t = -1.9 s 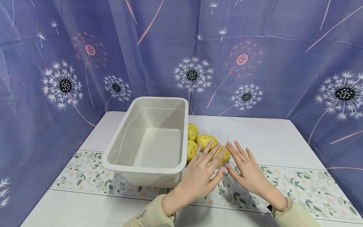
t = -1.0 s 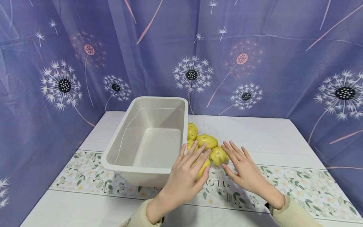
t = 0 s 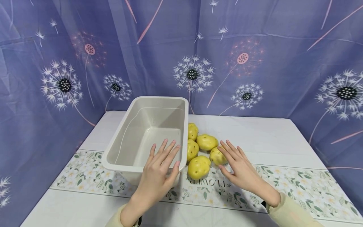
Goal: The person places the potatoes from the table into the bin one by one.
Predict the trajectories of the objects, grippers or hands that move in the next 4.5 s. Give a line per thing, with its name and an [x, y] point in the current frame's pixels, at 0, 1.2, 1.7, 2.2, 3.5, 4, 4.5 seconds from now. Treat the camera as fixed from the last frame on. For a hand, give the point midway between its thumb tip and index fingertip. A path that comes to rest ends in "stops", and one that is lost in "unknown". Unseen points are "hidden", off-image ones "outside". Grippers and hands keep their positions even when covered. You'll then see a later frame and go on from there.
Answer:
left hand: [181, 155] [148, 143] [136, 141] [128, 138] [130, 142] stops
right hand: [220, 156] [212, 156] [209, 157] [207, 157] [201, 163] [199, 168] [197, 170]

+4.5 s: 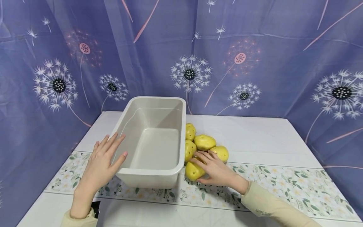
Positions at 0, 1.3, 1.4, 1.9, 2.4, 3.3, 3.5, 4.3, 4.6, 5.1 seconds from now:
yellow potato: [196, 169] [195, 169] [194, 169] [195, 169] [195, 169] [199, 166] [199, 165] [202, 163] [203, 161] [204, 157]
right hand: [195, 170] [192, 173] [192, 173] [192, 173] [193, 172] [196, 169] [197, 169] [200, 164] [200, 163] [201, 160]

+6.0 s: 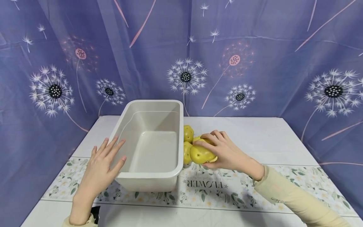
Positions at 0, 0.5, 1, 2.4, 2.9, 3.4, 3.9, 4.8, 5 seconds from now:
yellow potato: [202, 152] [201, 150] [199, 146] [189, 138] [186, 136] [180, 134] [174, 133] [164, 133] [163, 132]
right hand: [200, 155] [199, 153] [196, 150] [187, 142] [182, 140] [176, 139] [169, 138] [161, 137] [159, 136]

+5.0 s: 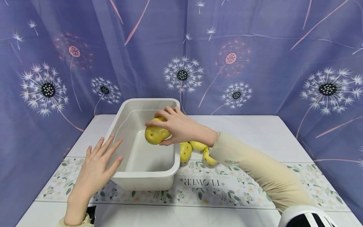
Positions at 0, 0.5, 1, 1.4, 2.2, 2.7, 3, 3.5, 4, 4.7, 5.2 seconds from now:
yellow potato: [158, 131] [155, 131] [154, 130] [153, 130] [146, 170] stops
right hand: [156, 135] [153, 134] [151, 133] [151, 133] [151, 131] [154, 132] [157, 132] [162, 131] [167, 126] [175, 124] [180, 120]

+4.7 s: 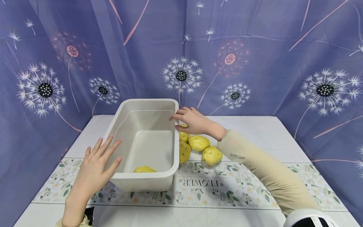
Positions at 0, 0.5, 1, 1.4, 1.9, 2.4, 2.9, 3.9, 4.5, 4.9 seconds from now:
right hand: [174, 124] [179, 121] [184, 124] [185, 128] [185, 132] [185, 135] [185, 141] [183, 152] [182, 154] [181, 154]

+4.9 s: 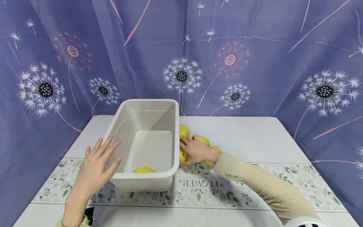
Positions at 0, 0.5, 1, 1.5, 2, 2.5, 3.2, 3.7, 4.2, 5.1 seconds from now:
yellow potato: [183, 153] [184, 154] [184, 150] [185, 145] [186, 139] [185, 133] [186, 125] [186, 119] [185, 113] [179, 108]
right hand: [181, 155] [181, 154] [183, 151] [184, 145] [185, 138] [186, 133] [186, 125] [186, 120] [185, 114] [179, 109]

